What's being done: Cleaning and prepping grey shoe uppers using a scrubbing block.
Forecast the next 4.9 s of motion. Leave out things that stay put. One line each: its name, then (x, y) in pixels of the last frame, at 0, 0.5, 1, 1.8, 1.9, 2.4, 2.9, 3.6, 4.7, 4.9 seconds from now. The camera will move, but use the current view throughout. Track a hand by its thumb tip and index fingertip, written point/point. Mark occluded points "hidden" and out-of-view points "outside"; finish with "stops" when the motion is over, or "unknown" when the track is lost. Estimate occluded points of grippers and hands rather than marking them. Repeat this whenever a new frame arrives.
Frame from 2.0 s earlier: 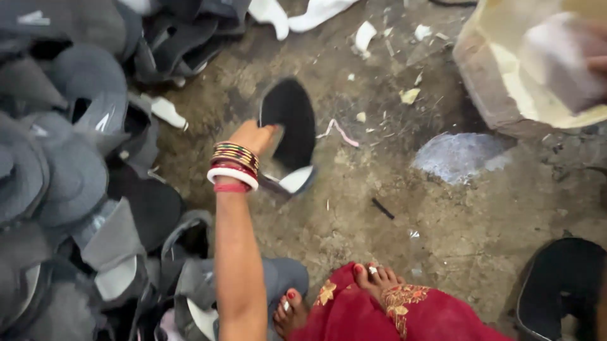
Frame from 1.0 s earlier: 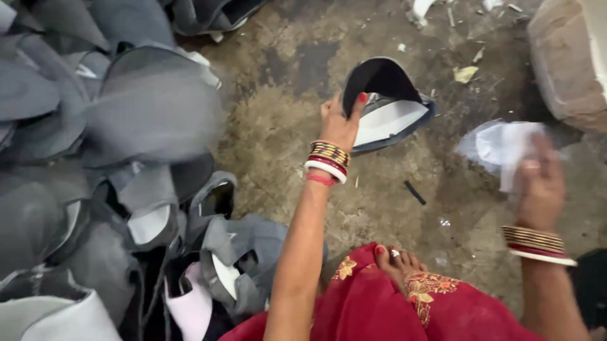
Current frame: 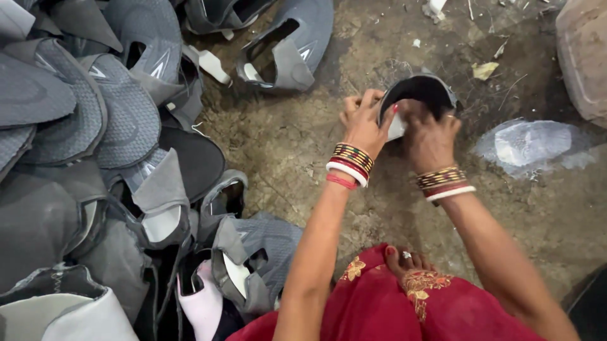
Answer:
whitish rectangular scrubbing block: (410, 116) (387, 124) (367, 117) (395, 110) (409, 114) (397, 119) (414, 133) (427, 108) (520, 115) (442, 42)
grey shoe upper with white heel lining: (417, 104) (394, 107) (367, 107) (398, 96) (409, 98) (414, 80) (443, 86) (433, 84) (390, 126) (375, 129)
left hand: (392, 109)/(386, 101) (356, 126)/(356, 111) (338, 125)/(327, 116) (369, 124)/(350, 105) (380, 132)/(371, 108) (393, 88)/(390, 69) (429, 77)/(431, 56) (428, 82)/(422, 70) (346, 154)/(344, 131) (332, 157)/(324, 132)
right hand: (407, 129)/(402, 106) (389, 136)/(379, 116) (361, 130)/(347, 113) (399, 132)/(386, 105) (398, 126)/(387, 100) (381, 154)/(373, 134) (394, 161)/(387, 135) (409, 140)/(403, 115) (559, 123)/(529, 80) (484, 51)/(442, 38)

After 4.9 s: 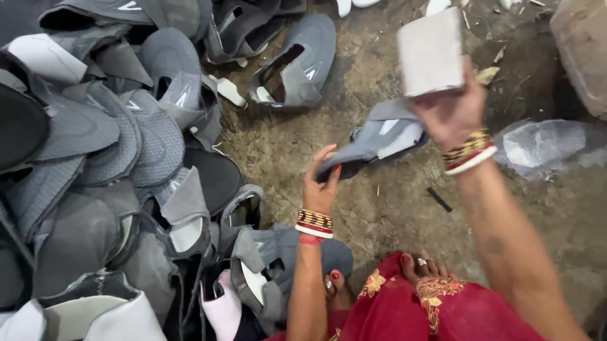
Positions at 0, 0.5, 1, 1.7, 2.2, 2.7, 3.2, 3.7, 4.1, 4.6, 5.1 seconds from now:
whitish rectangular scrubbing block: (432, 55) (361, 105) (357, 131) (399, 121) (435, 145) (349, 129) (359, 154) (390, 120) (437, 155) (579, 179) (467, 179)
grey shoe upper with white heel lining: (377, 140) (335, 158) (345, 152) (355, 153) (358, 148) (351, 163) (354, 156) (345, 171) hidden hidden hidden
grey shoe upper with white heel lining: (295, 64) (295, 64) (295, 64) (295, 64) (295, 64) (295, 64) (295, 64) (295, 64) (295, 64) (303, 101) (323, 125)
left hand: (339, 169)/(329, 146) (363, 184)/(350, 153) (357, 177)/(354, 153) (346, 172)/(351, 155) (343, 168)/(347, 152) (336, 170)/(336, 157) (337, 173)/(332, 167) (332, 180)/(327, 165) (497, 124)/(490, 79) (291, 121)/(270, 99) (319, 110)/(306, 122)
right hand: (472, 60)/(432, 51) (386, 99)/(363, 96) (359, 158)/(343, 136) (397, 140)/(387, 113) (439, 156)/(448, 125) (360, 156)/(338, 138) (376, 184)/(344, 167) (394, 139)/(386, 108) (451, 179)/(450, 156) (564, 191)/(589, 171) (478, 188)/(480, 160)

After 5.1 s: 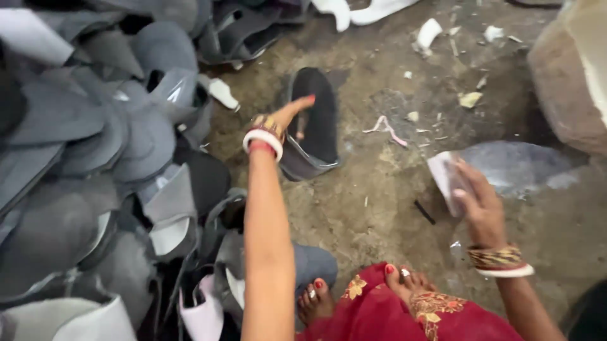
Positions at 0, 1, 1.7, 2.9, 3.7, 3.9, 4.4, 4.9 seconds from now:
whitish rectangular scrubbing block: (450, 183) hidden (344, 159) (376, 161) (407, 133) (422, 113) (416, 127) (409, 141)
grey shoe upper with white heel lining: (309, 123) (385, 163) (317, 167) (361, 152) (455, 80) (464, 70) (460, 87) (461, 77)
left hand: (306, 108)/(292, 119) (358, 182)/(368, 148) (315, 179)/(310, 168) (332, 174)/(325, 158) (418, 88)/(414, 77) (434, 82)/(425, 76) (436, 104)/(427, 89) (424, 90)/(422, 78)
right hand: (460, 191)/(462, 164) (377, 176)/(375, 159) (345, 178)/(326, 156) (371, 179)/(356, 154) (395, 163)/(386, 145) (402, 143)/(394, 124) (407, 160)/(403, 141) (407, 173)/(395, 144)

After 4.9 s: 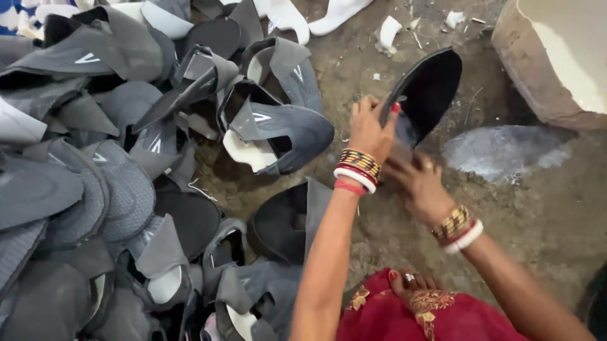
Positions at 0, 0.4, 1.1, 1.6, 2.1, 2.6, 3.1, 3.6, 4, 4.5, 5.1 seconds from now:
whitish rectangular scrubbing block: (398, 159) (485, 154) (370, 110) (370, 126) (420, 111) (415, 118) (423, 119) (365, 148) (389, 147) (429, 160) (482, 177)
grey shoe upper with white heel lining: (420, 102) (384, 142) (343, 152) (360, 152) (362, 145) (357, 146) (368, 156) (372, 160) (369, 162) (495, 124) hidden
left hand: (399, 111)/(395, 99) (358, 160)/(346, 145) (365, 182)/(351, 153) (361, 173)/(364, 152) (358, 169)/(359, 153) (357, 159)/(354, 151) (348, 161)/(348, 155) (350, 166)/(350, 160) (350, 167)/(347, 158) (435, 152)/(440, 126) (285, 174)/(267, 158)
right hand: (402, 190)/(385, 164) (528, 156)/(503, 113) (397, 107)/(370, 103) (371, 156)/(355, 132) (422, 139)/(414, 108) (412, 143)/(402, 116) (418, 142)/(419, 109) (378, 170)/(356, 153) (397, 174)/(375, 154) (451, 163)/(456, 137) (489, 191)/(492, 168)

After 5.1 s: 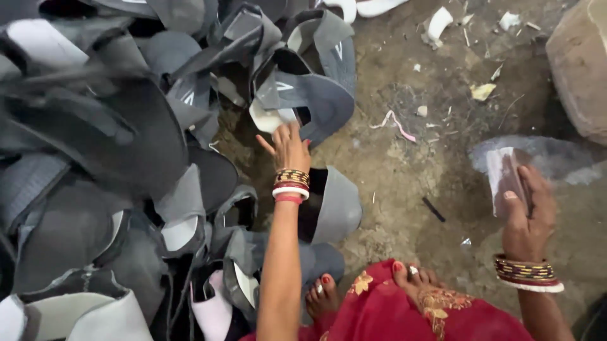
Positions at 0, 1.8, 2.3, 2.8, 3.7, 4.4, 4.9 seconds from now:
whitish rectangular scrubbing block: (508, 182) hidden hidden outside (533, 168) (411, 160) (393, 147)
grey shoe upper with white heel lining: (302, 106) (350, 178) (380, 121) (403, 141) (397, 144) (390, 149) (373, 138)
left hand: (306, 142)/(292, 123) (334, 182)/(327, 166) (392, 131)/(373, 106) (381, 140)/(385, 128) (381, 136)/(389, 143) (402, 158)/(405, 127) (351, 151)/(352, 143)

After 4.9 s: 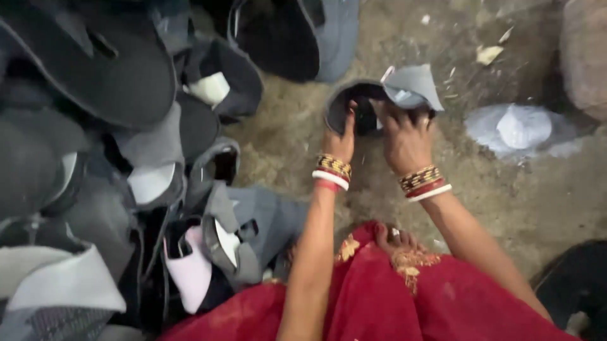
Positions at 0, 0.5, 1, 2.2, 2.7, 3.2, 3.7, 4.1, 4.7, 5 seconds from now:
whitish rectangular scrubbing block: (398, 114) (379, 99) (390, 105) (432, 86) (426, 94) (474, 162) (521, 7) outside (420, 56) (403, 45)
grey shoe upper with white heel lining: (384, 99) (371, 95) (392, 91) (459, 55) (454, 57) (428, 94) (410, 69) (397, 84) (366, 92) (365, 90)
left hand: (351, 112)/(352, 104) (342, 113)/(344, 105) (357, 114)/(352, 103) (440, 50)/(442, 31) (439, 58)/(450, 33) (422, 84)/(437, 66) (380, 80)/(377, 64) (362, 96)/(362, 81) (383, 136)/(375, 93) (379, 132)/(372, 91)
right hand: (391, 136)/(380, 112) (371, 124)/(359, 102) (381, 139)/(374, 110) (403, 105)/(396, 91) (407, 120)/(402, 99) (489, 164)/(477, 136) outside (547, 15)/outside (445, 52)/(414, 44) (409, 52)/(414, 18)

